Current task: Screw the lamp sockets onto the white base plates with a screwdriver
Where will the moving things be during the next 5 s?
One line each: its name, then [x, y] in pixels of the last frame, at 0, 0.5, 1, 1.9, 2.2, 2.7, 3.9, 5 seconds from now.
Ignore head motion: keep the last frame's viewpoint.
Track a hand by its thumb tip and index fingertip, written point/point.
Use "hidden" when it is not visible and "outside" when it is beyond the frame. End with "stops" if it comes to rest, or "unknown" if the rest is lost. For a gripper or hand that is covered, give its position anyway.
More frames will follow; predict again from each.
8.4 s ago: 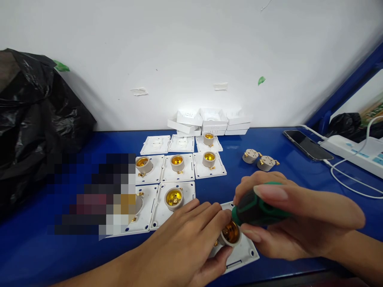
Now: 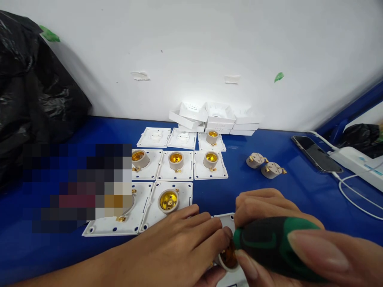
green and black screwdriver: hidden hidden [301, 181] [256, 162] [269, 163] [256, 179] [255, 181] [289, 194]
small brass screw: hidden hidden hidden [265, 212] [260, 226] [234, 260] hidden hidden
left hand: [226, 274]/[229, 258] [226, 274]/[226, 255] [227, 266]/[231, 246] [228, 261]/[233, 245] [230, 267]/[232, 248] [227, 265]/[234, 247] [226, 268]/[234, 243] [225, 272]/[232, 240]

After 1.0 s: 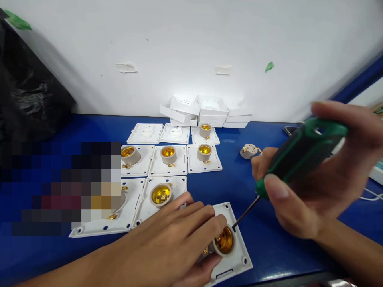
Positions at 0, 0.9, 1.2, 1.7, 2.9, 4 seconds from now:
green and black screwdriver: [290, 162] [249, 152] [260, 150] [248, 166] [247, 168] [279, 176]
small brass screw: hidden [259, 200] [253, 213] [227, 247] hidden hidden
right hand: [263, 173]/[312, 115] [237, 162]/[230, 135] [246, 146]/[251, 114] [234, 164]/[244, 130] [233, 167]/[245, 132] [250, 187]/[305, 132]

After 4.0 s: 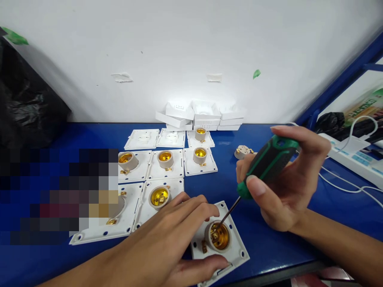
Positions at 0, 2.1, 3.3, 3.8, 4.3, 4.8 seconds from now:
green and black screwdriver: [261, 171] hidden [287, 186] [275, 196] [267, 204] [227, 155]
white base plate with brass lamp socket: [218, 240] [218, 241] [217, 237] [219, 234] [218, 233] [216, 208]
left hand: [219, 257]/[222, 225] [211, 241]/[219, 222] [219, 239]/[232, 214] [229, 249]/[228, 213] [230, 245]/[233, 213] [224, 206]/[221, 189]

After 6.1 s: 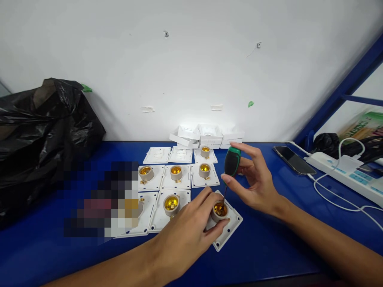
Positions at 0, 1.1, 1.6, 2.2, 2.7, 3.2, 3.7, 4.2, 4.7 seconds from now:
green and black screwdriver: [231, 166] [233, 183] [231, 179] [234, 181] [234, 180] [237, 181] [238, 182] [236, 182] [234, 183]
white base plate with brass lamp socket: [220, 218] [219, 227] stops
left hand: [223, 219]/[226, 207] [221, 230]/[229, 216] [224, 229]/[228, 215] [225, 228]/[227, 213] [224, 228]/[228, 211] [225, 229]/[228, 214] stops
right hand: [222, 179]/[229, 145] [223, 197]/[241, 163] [223, 194]/[237, 157] [223, 193]/[237, 158] [225, 191]/[238, 159] [223, 193]/[239, 161] [223, 193]/[243, 163] [223, 197]/[246, 165] [225, 197]/[241, 165]

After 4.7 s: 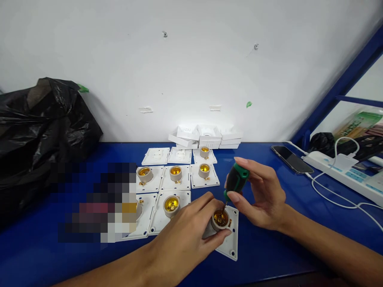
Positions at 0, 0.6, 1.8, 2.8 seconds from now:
right hand: [226, 197]/[242, 163] [223, 197]/[241, 163] [224, 199]/[236, 162] [225, 199]/[250, 152]

